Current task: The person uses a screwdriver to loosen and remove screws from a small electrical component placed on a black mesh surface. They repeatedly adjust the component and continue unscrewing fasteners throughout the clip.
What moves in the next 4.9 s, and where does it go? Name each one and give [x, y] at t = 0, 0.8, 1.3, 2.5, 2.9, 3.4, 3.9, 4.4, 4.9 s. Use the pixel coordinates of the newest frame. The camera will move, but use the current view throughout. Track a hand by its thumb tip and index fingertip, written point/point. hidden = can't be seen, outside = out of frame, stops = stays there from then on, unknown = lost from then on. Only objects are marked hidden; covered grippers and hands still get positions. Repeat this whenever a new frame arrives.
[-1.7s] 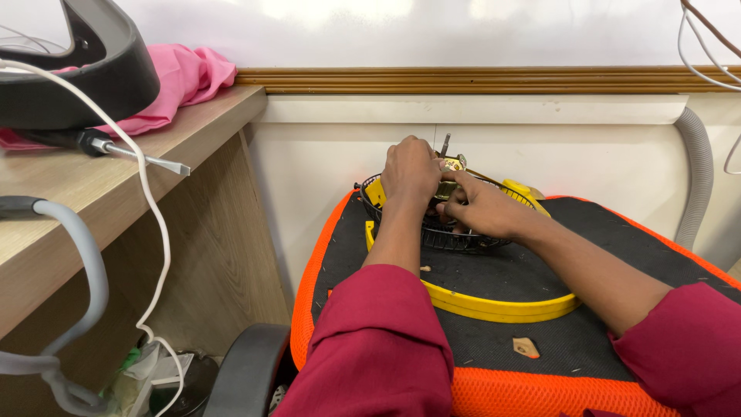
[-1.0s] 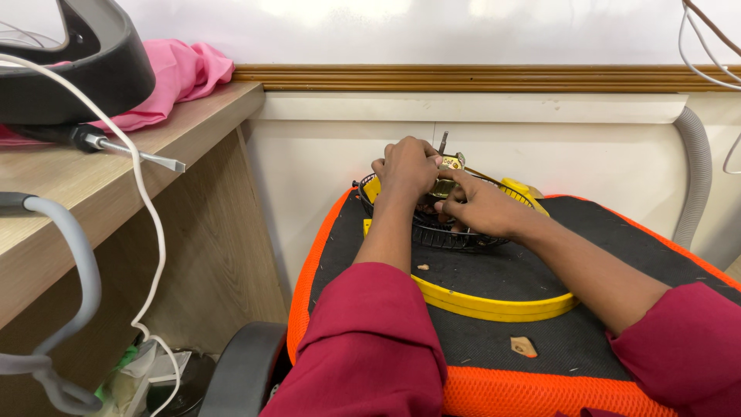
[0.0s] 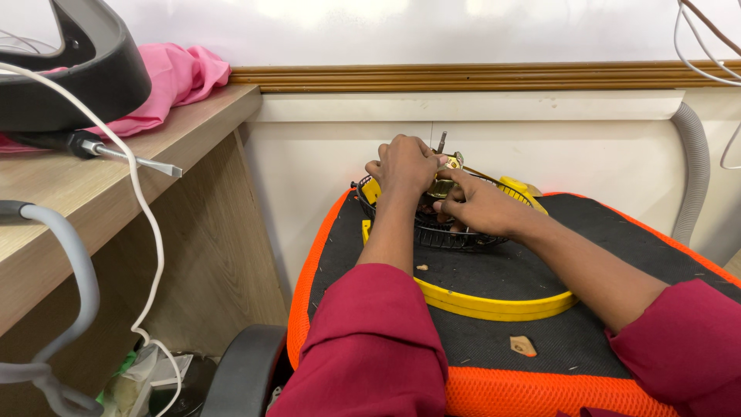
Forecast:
small yellow plastic clip: hidden hidden hidden hidden hidden hidden [474, 165] [470, 165] [502, 169]
metal screw: hidden hidden hidden hidden hidden hidden [466, 149] [455, 150] [424, 149]
left hand: [445, 160]/[434, 165] [442, 161]/[431, 164] [441, 165]/[432, 168] [444, 166]/[435, 169] [442, 142]/[436, 147] [478, 151]/[471, 152] [480, 149]/[470, 154] [473, 149]/[464, 158] [432, 144]/[433, 148]
right hand: [436, 206]/[437, 174] [435, 206]/[435, 176] [437, 207]/[437, 176] [441, 210]/[436, 177] [444, 204]/[445, 174] [464, 178]/[466, 162] [466, 170]/[465, 163] [461, 174]/[461, 167] [496, 181]/[494, 167]

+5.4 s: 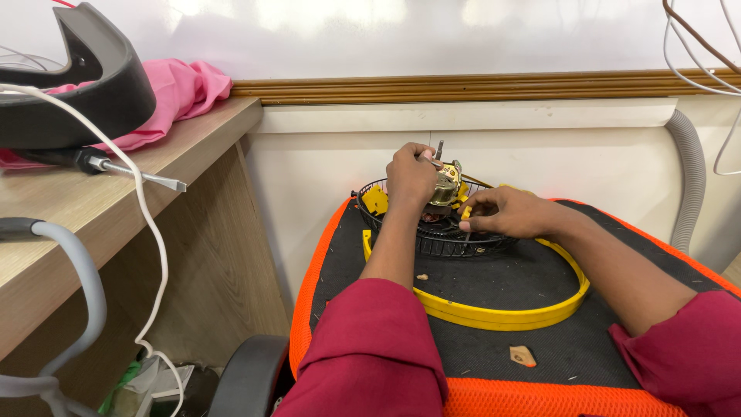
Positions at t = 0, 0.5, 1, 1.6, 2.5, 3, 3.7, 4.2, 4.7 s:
small yellow plastic clip: [465, 213] [452, 229] stops
metal screw: [433, 162] [456, 169] [467, 177] [469, 178] [473, 177] [476, 180] hidden hidden hidden
left hand: [429, 152]/[433, 155] [463, 163]/[450, 153] [472, 169]/[459, 155] [444, 165]/[403, 150] [454, 208]/[419, 167] [450, 220]/[438, 163] stops
right hand: [465, 228]/[467, 221] [467, 189]/[462, 171] [466, 189]/[465, 172] [484, 177]/[473, 176] [491, 176]/[480, 174] [494, 172]/[484, 170] [465, 196]/[467, 187] [462, 193]/[462, 180] [461, 198]/[460, 187]

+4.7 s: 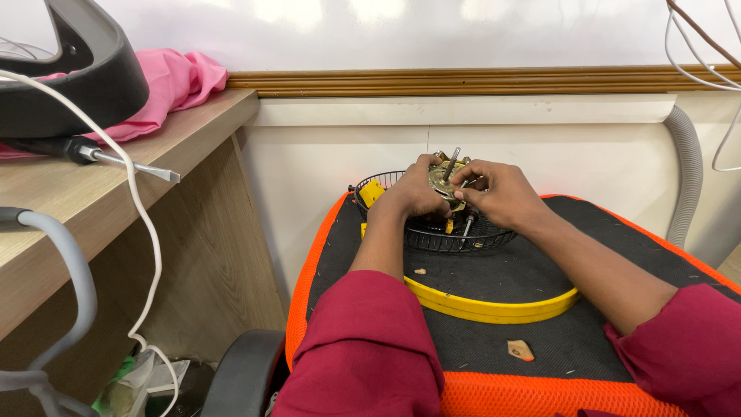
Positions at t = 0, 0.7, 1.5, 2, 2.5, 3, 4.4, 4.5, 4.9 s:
red and black screwdriver: [471, 215] [471, 215] [471, 215] [471, 215] [471, 215] [477, 200] [519, 142] [522, 143] [537, 143]
left hand: [449, 218]/[434, 160] [448, 217]/[435, 160] [448, 215]/[434, 159] [449, 215]/[435, 158] [450, 217]/[432, 159] [456, 212]/[429, 158] [455, 187]/[433, 150] [458, 193]/[430, 149] [451, 218]/[434, 162]
right hand: [458, 194]/[457, 183] [449, 192]/[465, 192] [448, 192]/[458, 185] [449, 191]/[460, 194] [492, 165]/[499, 179] [467, 212]/[486, 195] [513, 152]/[585, 116] [518, 149]/[591, 116] [530, 147]/[596, 121]

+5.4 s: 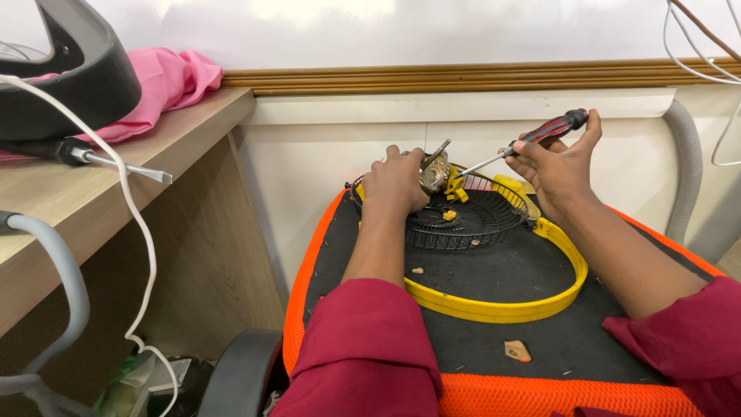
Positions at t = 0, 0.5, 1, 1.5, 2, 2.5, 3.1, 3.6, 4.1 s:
red and black screwdriver: [527, 141] [532, 147] [550, 143] [557, 145] [551, 146] [567, 140] [559, 143] [561, 137] [558, 134]
left hand: [417, 201]/[418, 162] [442, 188]/[422, 153] [461, 193]/[448, 176] [478, 200]/[472, 187] [488, 198]/[477, 186] [482, 198]/[474, 186] [482, 198]/[473, 188] [479, 196]/[471, 186] [451, 198]/[460, 188]
right hand: [523, 150]/[595, 114] [519, 157]/[596, 125] [538, 153]/[623, 122] [550, 151]/[635, 123] [542, 154]/[624, 121] [553, 148]/[641, 113] [549, 154]/[630, 112] [545, 143]/[622, 98] [547, 141]/[620, 96]

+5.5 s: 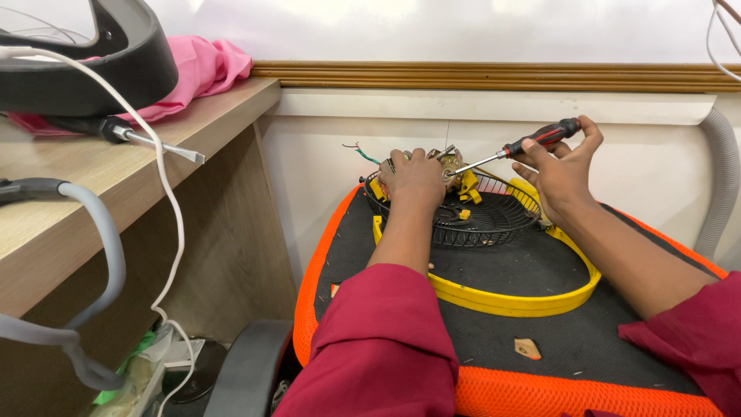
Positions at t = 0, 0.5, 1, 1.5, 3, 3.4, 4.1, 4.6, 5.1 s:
red and black screwdriver: [521, 146] [522, 146] [521, 146] [512, 145] [515, 163] stops
left hand: [445, 185]/[433, 175] [428, 195]/[429, 179] [426, 194]/[428, 181] [421, 191]/[419, 178] [421, 201]/[423, 189] stops
right hand: [528, 147]/[576, 119] [532, 147]/[580, 119] [527, 150]/[579, 124] [519, 153]/[570, 125] [524, 158]/[568, 146] [524, 160]/[567, 145] [525, 162]/[566, 146] [527, 161]/[570, 148] [525, 160]/[571, 140]

